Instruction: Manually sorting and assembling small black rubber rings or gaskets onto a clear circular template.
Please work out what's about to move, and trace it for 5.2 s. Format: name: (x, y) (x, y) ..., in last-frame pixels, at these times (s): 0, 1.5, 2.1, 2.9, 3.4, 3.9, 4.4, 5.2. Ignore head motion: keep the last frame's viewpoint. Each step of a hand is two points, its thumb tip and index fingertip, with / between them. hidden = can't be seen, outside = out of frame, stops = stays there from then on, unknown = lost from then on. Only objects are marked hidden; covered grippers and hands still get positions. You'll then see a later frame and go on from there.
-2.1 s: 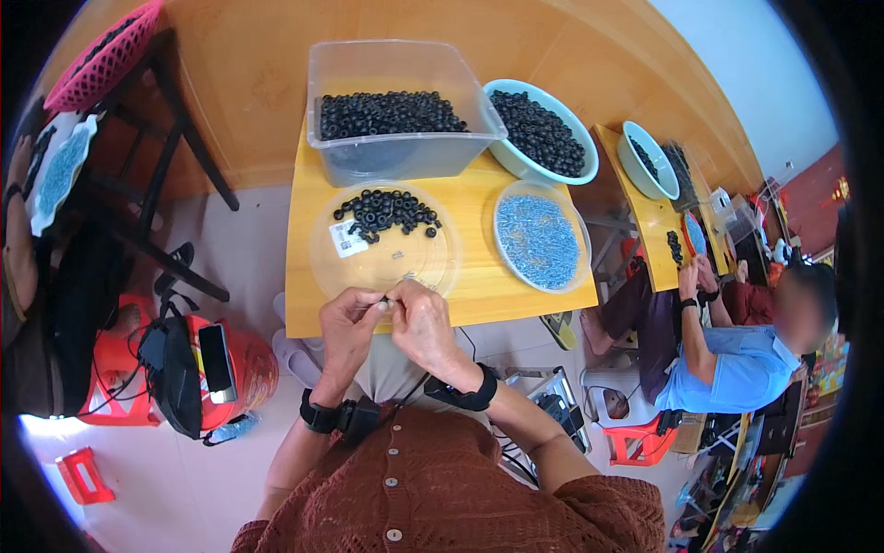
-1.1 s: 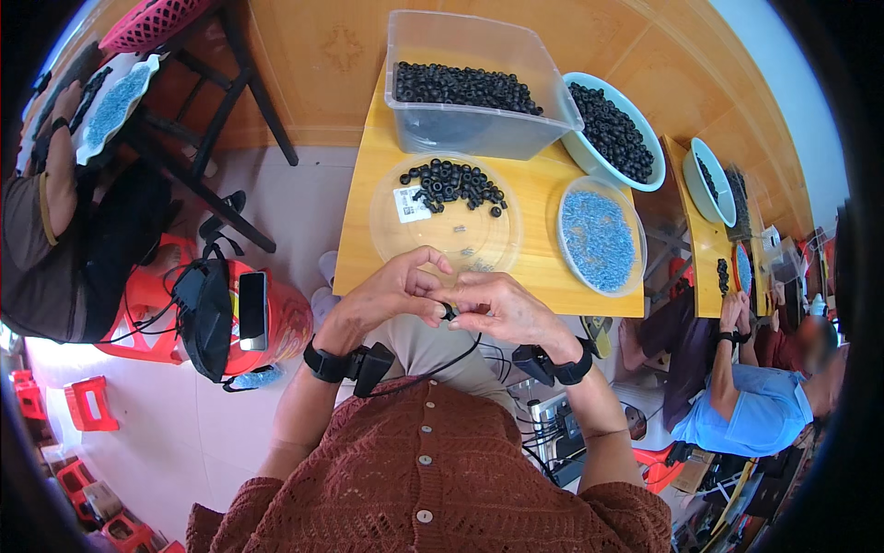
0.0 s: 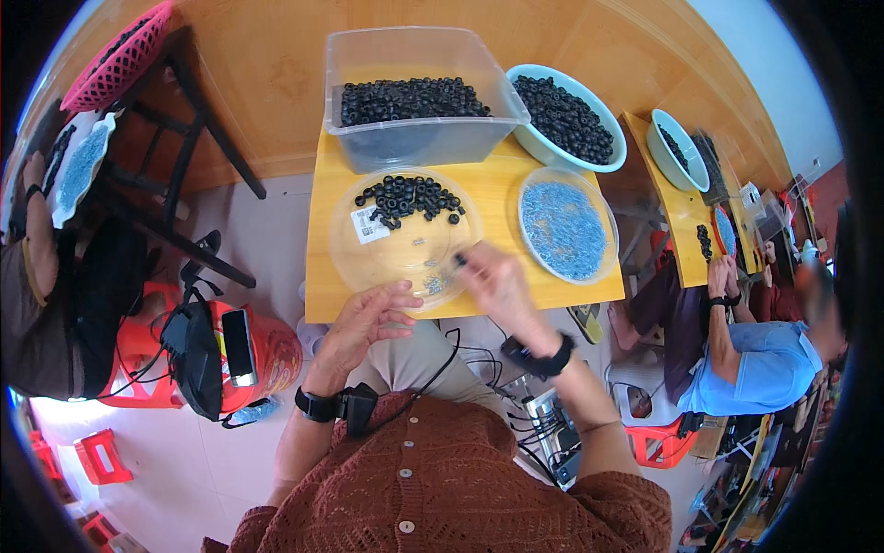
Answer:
black ring: (360, 200) (360, 200) (360, 200) (360, 200) (360, 200) (362, 201) (372, 225) (395, 283)
tiny metal spring: hidden (410, 271) (410, 272) (422, 265) (419, 277) (422, 295) (420, 298) (407, 285)
left hand: (389, 287)/(410, 287) (402, 271)/(406, 259) (401, 272)/(407, 265) (393, 269)/(400, 272) (387, 251)/(392, 256) (354, 209)/(359, 192) (363, 227)/(365, 216) (390, 286)/(398, 269)
right hand: (464, 272)/(460, 253) (418, 272)/(418, 267) (418, 277)/(420, 266) (428, 271)/(427, 262) (424, 285)/(422, 276) (432, 301)/(427, 293) (427, 305)/(422, 296) (414, 288)/(408, 277)

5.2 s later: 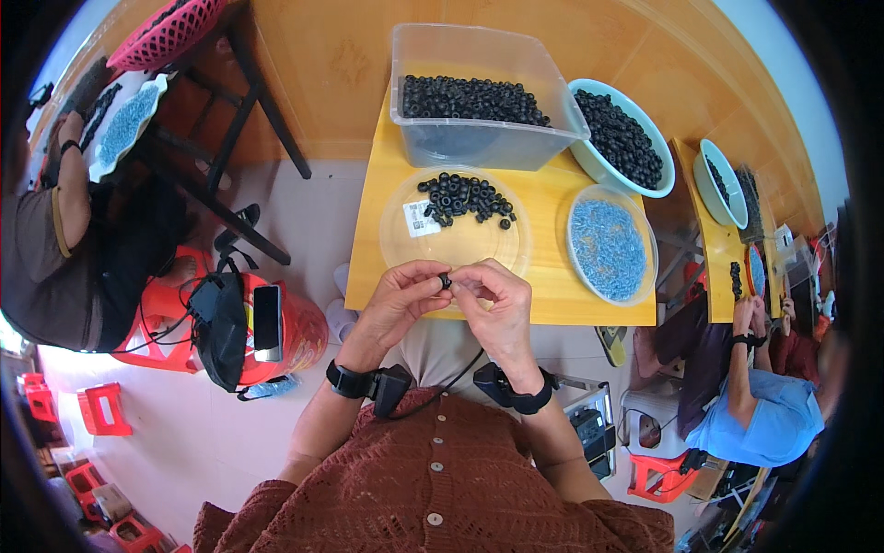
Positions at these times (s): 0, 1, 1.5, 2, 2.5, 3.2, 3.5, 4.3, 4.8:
black ring: (443, 281) (443, 298) (438, 304) (428, 300) (424, 288) (440, 295) (436, 296) (409, 292) (407, 290)
tiny metal spring: (453, 283) (459, 283) (450, 297) (463, 283) (490, 274) (450, 298) (445, 298) hidden hidden
left hand: (434, 282)/(444, 267) (443, 287)/(454, 286) (439, 291)/(450, 294) (429, 289)/(442, 291) (420, 279)/(436, 278) (436, 289)/(443, 282) (433, 289)/(441, 283) (403, 281)/(413, 279) (399, 283)/(409, 278)
right hand: (459, 288)/(455, 276) (465, 281)/(462, 273) (452, 300)/(446, 284) (467, 290)/(462, 280) (490, 276)/(486, 269) (457, 301)/(455, 292) (449, 301)/(449, 291) (468, 229)/(460, 228) (477, 237)/(472, 229)

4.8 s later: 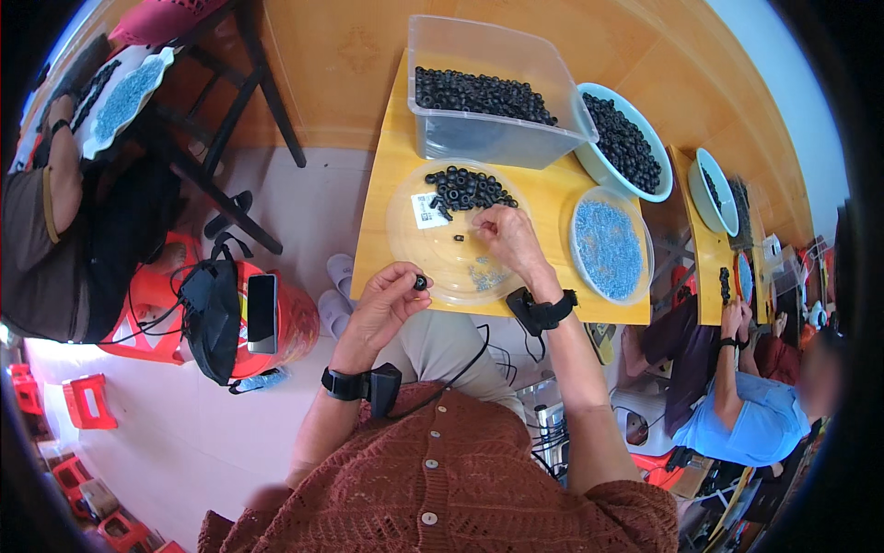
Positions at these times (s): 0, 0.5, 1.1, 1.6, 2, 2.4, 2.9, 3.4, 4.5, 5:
black ring: (420, 282) (427, 282) (429, 279) (434, 279) (439, 279) (442, 281) (444, 284) (445, 281) (460, 316) (455, 312)
small black plug: (459, 238) (456, 238) (461, 250) (451, 275) (448, 278) (449, 281) hidden hidden hidden hidden
left hand: (407, 275)/(417, 270) (412, 273)/(423, 270) (416, 274)/(426, 268) (422, 279)/(428, 269) (429, 280)/(435, 266) (435, 286)/(437, 271) (442, 289)/(438, 274) (446, 287)/(441, 276) (455, 312)/(456, 282) (445, 303)/(454, 313)
right hand: (483, 232)/(478, 224) (469, 243)/(469, 239) (466, 255)/(459, 246) (457, 275)/(448, 267) (461, 277)/(453, 268) (463, 284)/(453, 273) (462, 284)/(455, 279) (463, 285)/(458, 281) (463, 329)/(448, 303) (463, 321)/(462, 304)

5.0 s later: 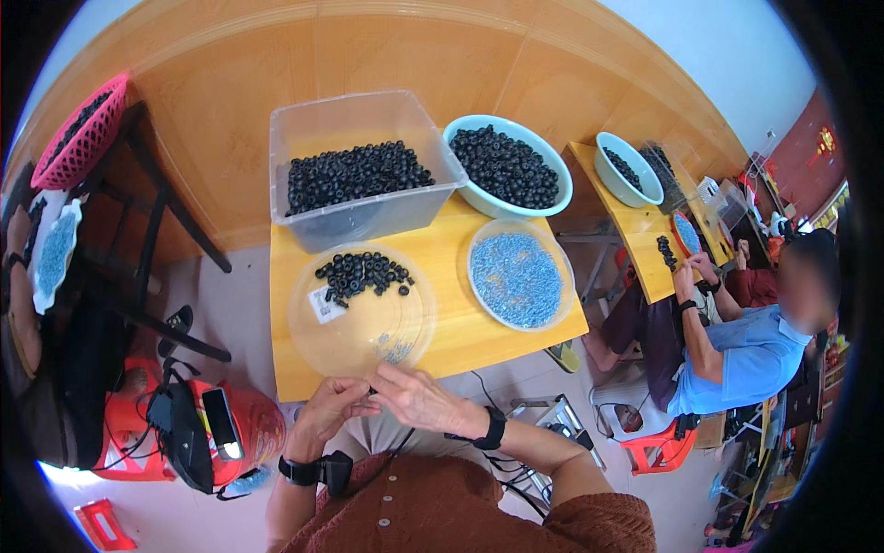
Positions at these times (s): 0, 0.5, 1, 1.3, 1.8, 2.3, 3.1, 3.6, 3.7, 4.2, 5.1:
black ring: (373, 390) (468, 239) hidden hidden hidden hidden hidden hidden hidden hidden hidden
black ring: (403, 290) (403, 290) (403, 290) (399, 291) (361, 370) stops
tiny tangled metal springs: hidden hidden hidden hidden hidden (375, 337) (391, 318) (395, 310) (395, 308) (381, 319) hidden
left hand: (363, 383)/(375, 390) (344, 367)/(364, 366) (352, 367)/(369, 365) (353, 367)/(369, 365) (355, 365)/(361, 361) (350, 366)/(355, 356) stops
right hand: (382, 397)/(375, 382) (478, 255)/(471, 239) (423, 288)/(415, 281) (411, 296)/(403, 285) (370, 374)/(363, 363) (380, 339)/(379, 332) (396, 322)/(390, 311) (400, 314)/(396, 305) (401, 311)/(398, 303) (389, 324)/(382, 315) (397, 335)/(403, 329)

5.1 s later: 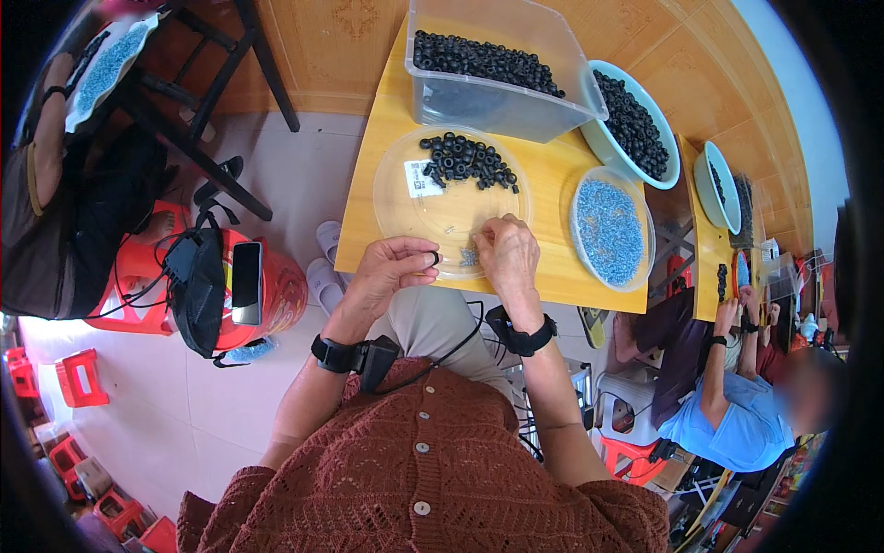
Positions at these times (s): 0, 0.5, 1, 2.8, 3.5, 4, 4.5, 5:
right hand: (481, 239)/(488, 235) (483, 241)/(481, 230) (477, 215)/(480, 210) (479, 228)/(477, 220) (461, 195)/(459, 187) (454, 195)/(463, 192) (460, 197)/(461, 194) (451, 222)/(453, 219)

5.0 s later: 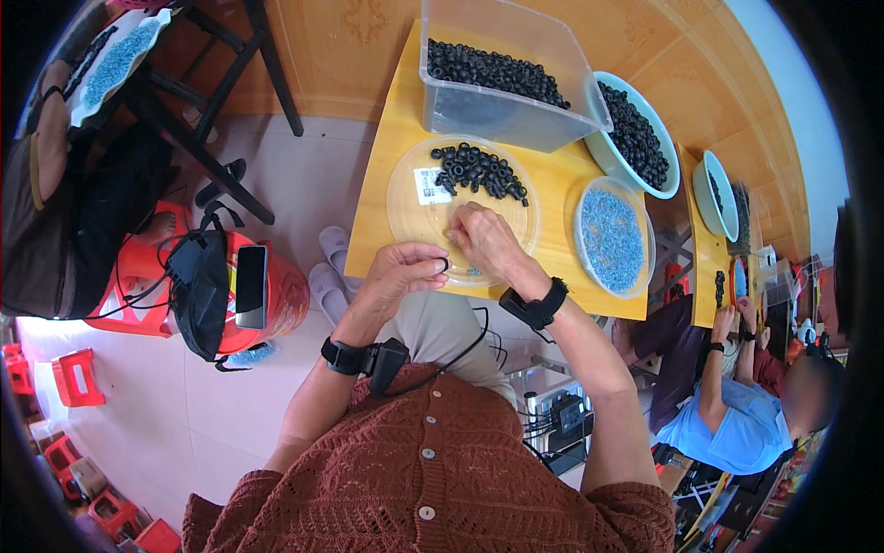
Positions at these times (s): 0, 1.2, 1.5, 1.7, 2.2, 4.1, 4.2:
black ring: (443, 264) (420, 264) stops
left hand: (438, 263)/(443, 254) (415, 265)/(421, 253) stops
right hand: (460, 229)/(462, 227) (453, 257)/(454, 253) (448, 258)/(448, 254) (454, 251)/(454, 248) (483, 241)/(481, 240) (497, 254)/(498, 247) (497, 253)/(498, 245)

